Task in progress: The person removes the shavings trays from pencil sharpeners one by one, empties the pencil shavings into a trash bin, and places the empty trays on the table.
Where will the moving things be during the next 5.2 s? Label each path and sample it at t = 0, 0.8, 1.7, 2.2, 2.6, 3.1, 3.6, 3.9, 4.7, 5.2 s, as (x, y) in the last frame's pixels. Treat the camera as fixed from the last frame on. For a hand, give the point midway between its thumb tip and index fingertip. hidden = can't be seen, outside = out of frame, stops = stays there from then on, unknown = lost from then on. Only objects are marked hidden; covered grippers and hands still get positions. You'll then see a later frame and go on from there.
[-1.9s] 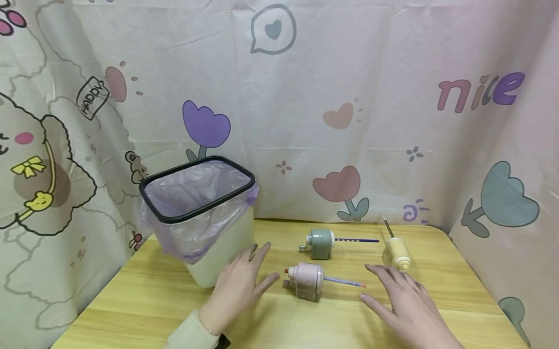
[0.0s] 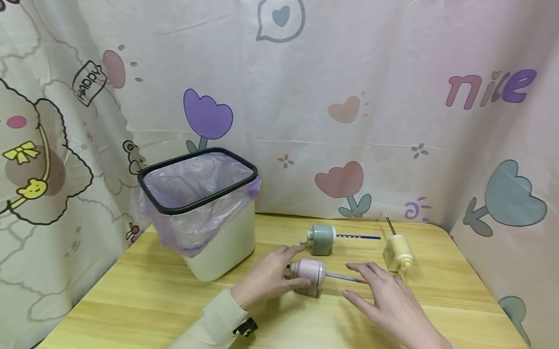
pink pencil sharpener with blue pencil: (310, 274) (310, 275) (309, 275) (308, 274) (307, 272) (310, 267) (314, 265) (317, 267) (322, 273) (324, 275)
clear plastic shavings tray: (311, 291) (312, 291) (313, 291) (313, 290) (312, 289) (317, 283) (323, 282) (326, 286) (329, 294) (329, 296)
left hand: (302, 267) (305, 274) (303, 276) (303, 280) (303, 277) (305, 269) (309, 268) (313, 271) (319, 278) (320, 281)
right hand: (340, 281) (338, 286) (336, 291) (337, 293) (337, 293) (339, 292) (340, 283) (340, 282) (335, 285) (334, 289)

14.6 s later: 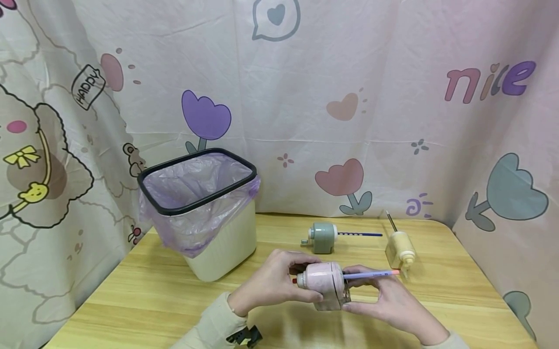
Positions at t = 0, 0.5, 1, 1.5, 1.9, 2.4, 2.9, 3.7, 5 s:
pink pencil sharpener with blue pencil: (322, 280) (322, 279) (321, 279) (320, 278) (318, 277) (316, 274) (311, 268) (307, 265) (305, 270)
clear plastic shavings tray: (334, 301) (336, 298) (337, 296) (339, 294) (341, 291) stops
left hand: (319, 287) (318, 285) (318, 284) (317, 284) (315, 282) (312, 280) (306, 272) (302, 269) (299, 274)
right hand: (336, 293) (338, 291) (338, 290) (339, 290) (341, 288) (342, 286) (345, 287) (343, 292) (345, 291)

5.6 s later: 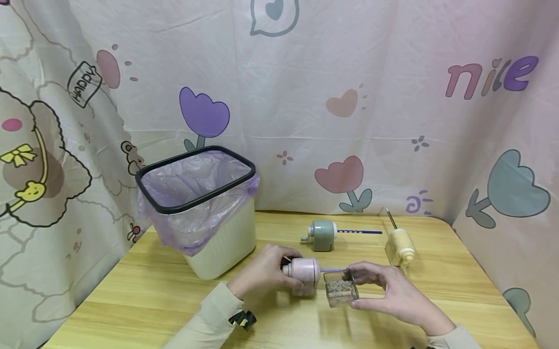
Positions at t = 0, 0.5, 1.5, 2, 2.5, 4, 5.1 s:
pink pencil sharpener with blue pencil: (303, 273) (301, 279) (303, 283) stops
clear plastic shavings tray: (341, 289) (341, 289) (342, 287) (345, 283) (346, 270) (358, 196) (331, 161)
left hand: (298, 277) (296, 281) (295, 284) (281, 268) (251, 242) (124, 191) (136, 185)
right hand: (345, 290) (344, 291) (346, 289) (349, 285) (350, 269) (363, 194) (336, 162)

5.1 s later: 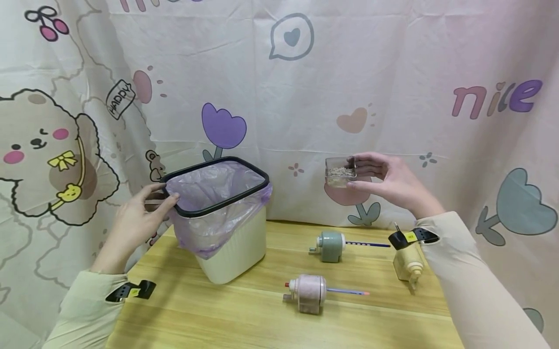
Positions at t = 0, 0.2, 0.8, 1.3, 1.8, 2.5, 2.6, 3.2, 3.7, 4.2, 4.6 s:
clear plastic shavings tray: (340, 173) (335, 172) (309, 168) (289, 164) (267, 162) (249, 163) (248, 163) (247, 164) (247, 168) (245, 170) (243, 171)
right hand: (345, 173) (340, 172) (313, 168) (294, 163) (269, 162) (246, 163) (244, 163) (243, 164) (239, 168) stops

